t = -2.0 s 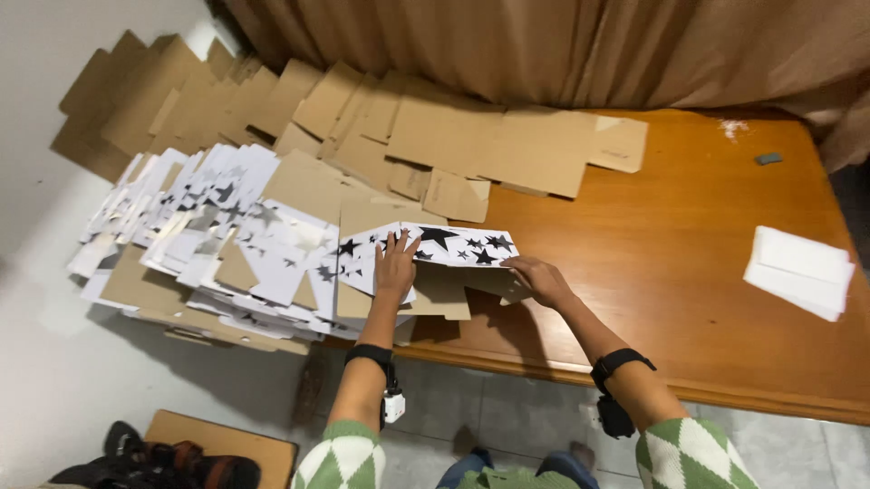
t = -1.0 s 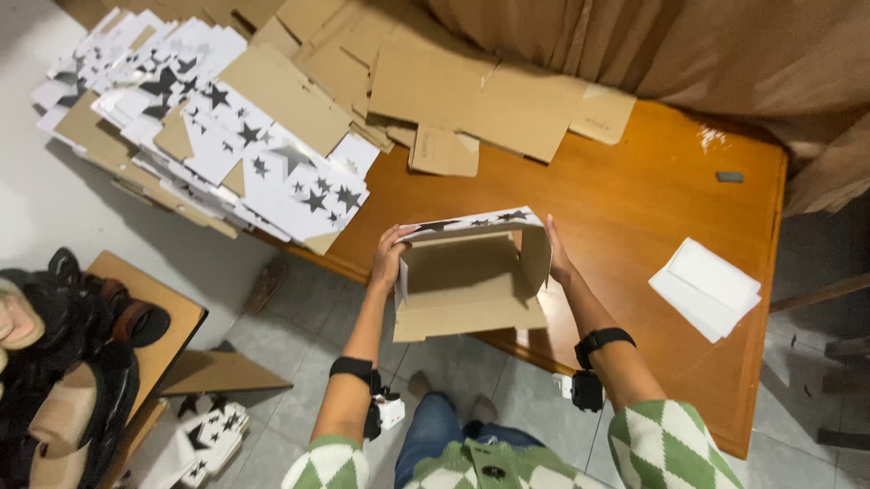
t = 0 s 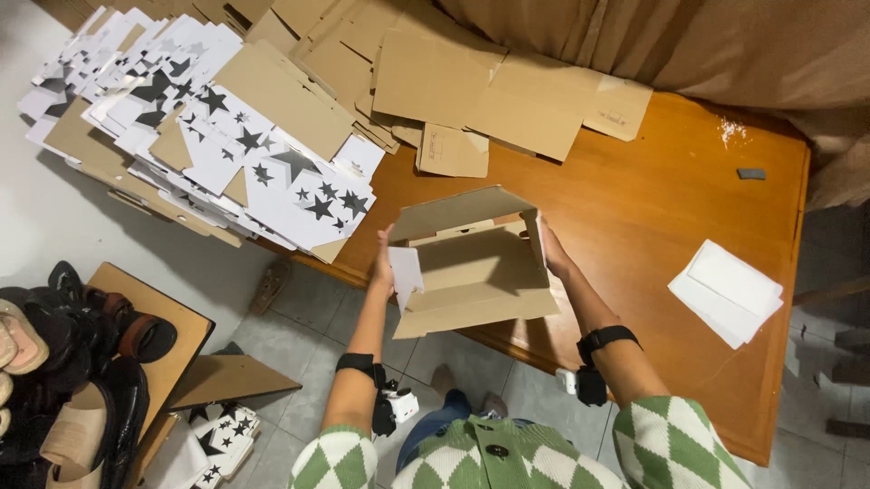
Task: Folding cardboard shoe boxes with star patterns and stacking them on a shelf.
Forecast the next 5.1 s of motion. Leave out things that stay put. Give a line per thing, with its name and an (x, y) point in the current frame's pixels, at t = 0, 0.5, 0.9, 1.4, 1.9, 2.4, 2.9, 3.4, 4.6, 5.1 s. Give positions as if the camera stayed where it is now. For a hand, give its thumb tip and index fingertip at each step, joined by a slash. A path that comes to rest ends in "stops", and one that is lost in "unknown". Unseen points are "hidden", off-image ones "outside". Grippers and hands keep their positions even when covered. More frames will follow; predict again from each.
star-patterned cardboard shoe box: (470, 261) (467, 283) (467, 276) (472, 281) (471, 287) (475, 269) (466, 262) (464, 256) stops
left hand: (379, 234)/(395, 225) (373, 249)/(385, 236) (380, 254)/(392, 231) (390, 247)/(402, 234) (382, 248)/(404, 241) (400, 234)/(384, 226) (430, 255)/(410, 221) (393, 264)/(390, 268) (382, 261)/(382, 257) (394, 277)/(400, 252)
right hand: (536, 219)/(524, 214) (532, 248)/(519, 264) (535, 236)/(521, 243) (535, 252)/(531, 239) (529, 241)/(523, 236) (545, 235)/(542, 238) (505, 271)/(506, 228) (541, 249)/(543, 216) (497, 275)/(508, 262) (490, 264)/(502, 257)

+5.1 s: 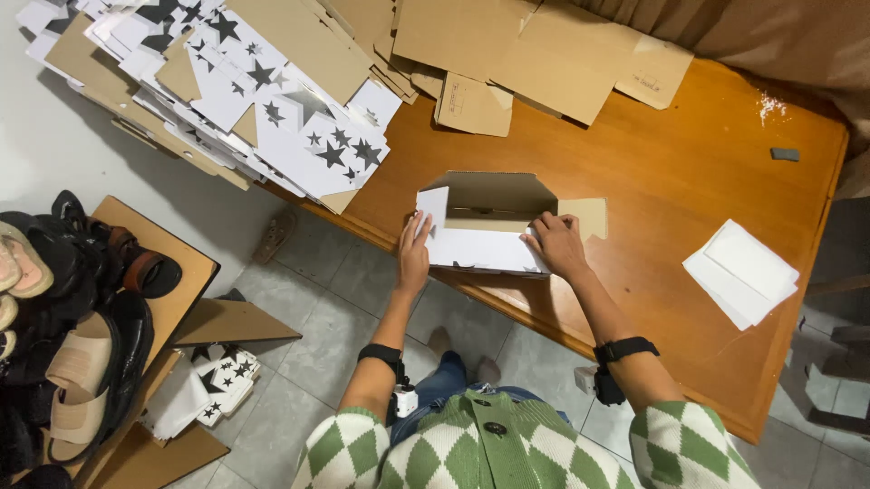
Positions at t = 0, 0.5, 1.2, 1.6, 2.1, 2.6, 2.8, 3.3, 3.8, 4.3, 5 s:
left hand: (421, 243)/(430, 216) (439, 241)/(438, 216) (470, 250)/(467, 219) (491, 248)/(482, 228) (494, 252)/(479, 242) (499, 254)/(484, 236) (495, 252)/(484, 220) (465, 221)/(450, 186) (462, 244)/(458, 213) (462, 244)/(456, 214) (397, 223)/(399, 217)
right hand: (522, 236)/(535, 230) (524, 238)/(535, 233) (527, 235)/(538, 231) (576, 230)/(596, 207) (526, 247)/(519, 229) (524, 248)/(518, 233) (526, 252)/(520, 236) (523, 215)/(529, 183) (511, 247)/(502, 227) (507, 246)/(499, 229) (548, 222)/(540, 212)

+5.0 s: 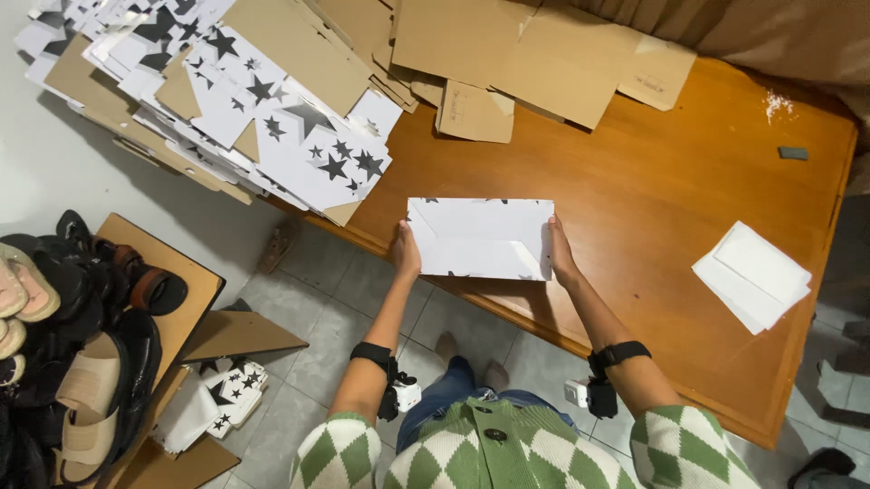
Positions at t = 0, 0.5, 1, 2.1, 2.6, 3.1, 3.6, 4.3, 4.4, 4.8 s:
star-patterned cardboard shoe box: (481, 238) (465, 222) (457, 206) (457, 195) (457, 197) (448, 217) (446, 212) stops
left hand: (402, 224)/(404, 218) (388, 246)/(390, 232) (405, 253)/(379, 225) (424, 231)/(401, 210) (427, 237)/(400, 220) (369, 229)/(342, 210) (434, 251)/(417, 224) (436, 251)/(418, 234) stops
right hand: (553, 219)/(544, 209) (531, 221)/(541, 195) (516, 232)/(526, 188) (505, 195)/(503, 161) (495, 132)/(510, 92) (481, 135)/(475, 141) (478, 241)/(463, 208) (476, 230)/(462, 215) stops

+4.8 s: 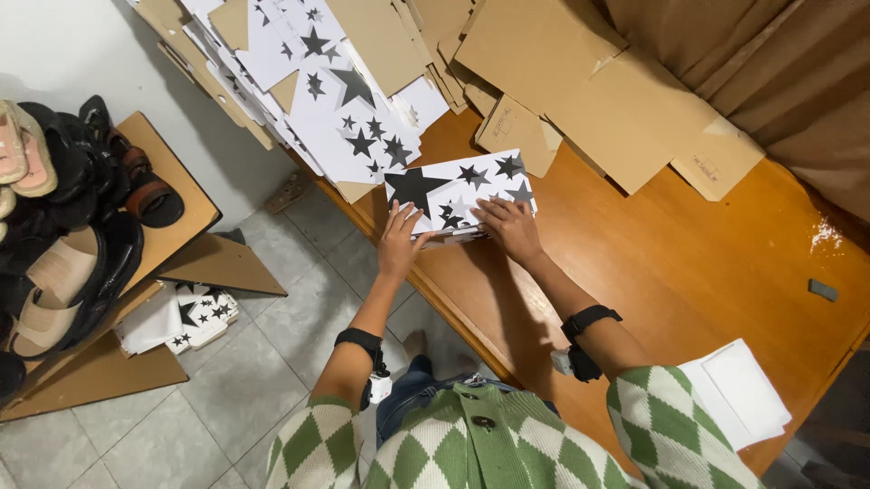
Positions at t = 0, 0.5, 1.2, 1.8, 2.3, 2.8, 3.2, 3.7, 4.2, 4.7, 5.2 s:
star-patterned cardboard shoe box: (459, 196) (458, 190) (459, 182) (461, 182) (458, 186) (458, 191) (454, 194) (452, 197) (459, 210) (392, 225) outside
left hand: (435, 235)/(421, 212) (434, 239)/(431, 209) (440, 231)/(435, 197) (451, 228)/(445, 187) (451, 233)/(442, 191) (454, 234)/(441, 197) (451, 232)/(441, 199) (434, 238)/(428, 215) (458, 274)/(429, 235) (426, 303)/(361, 255) (78, 477)/outside
right hand: (483, 226)/(474, 209) (482, 226)/(469, 209) (480, 229)/(466, 214) (476, 230)/(469, 222) (472, 228)/(473, 225) (469, 227)/(477, 220) (489, 193)/(491, 162) (508, 196)/(507, 161) (516, 228)/(514, 187) (444, 285)/(433, 218) (134, 423)/(75, 334)

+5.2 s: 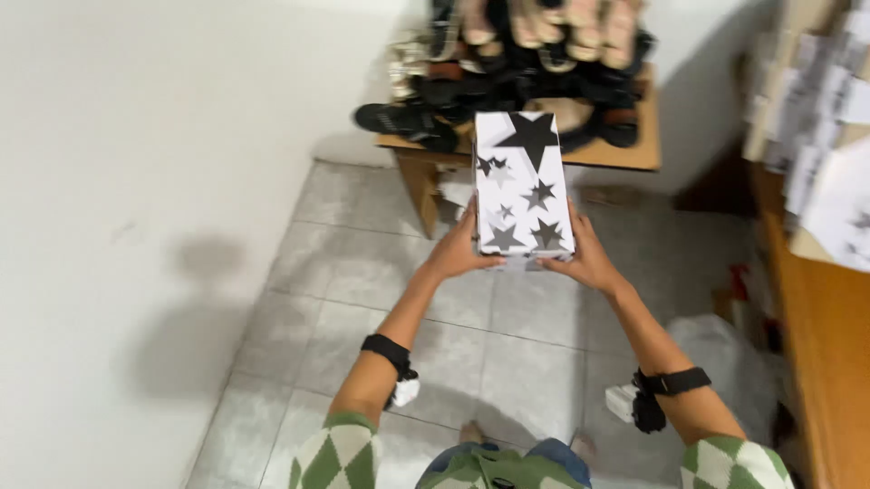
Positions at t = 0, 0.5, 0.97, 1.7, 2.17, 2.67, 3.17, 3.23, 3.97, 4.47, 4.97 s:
star-patterned cardboard shoe box: (522, 187) (300, 76) outside outside outside outside outside outside outside hidden hidden
left hand: (506, 265)/(477, 193) (300, 151)/(254, 82) outside outside outside outside outside outside outside outside outside
right hand: (540, 265)/(569, 199) (347, 149)/(349, 67) outside outside outside outside outside outside outside unknown

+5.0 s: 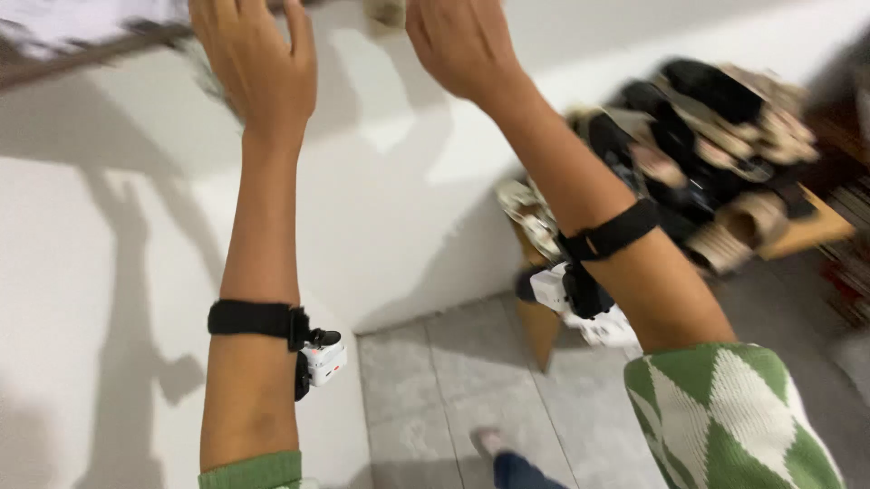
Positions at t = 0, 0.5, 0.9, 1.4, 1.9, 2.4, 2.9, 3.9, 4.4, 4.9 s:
left hand: outside (641, 214)/(656, 194) outside outside outside outside outside outside outside outside
right hand: (414, 11)/(418, 6) (833, 331)/(838, 278) outside outside outside outside outside outside outside outside

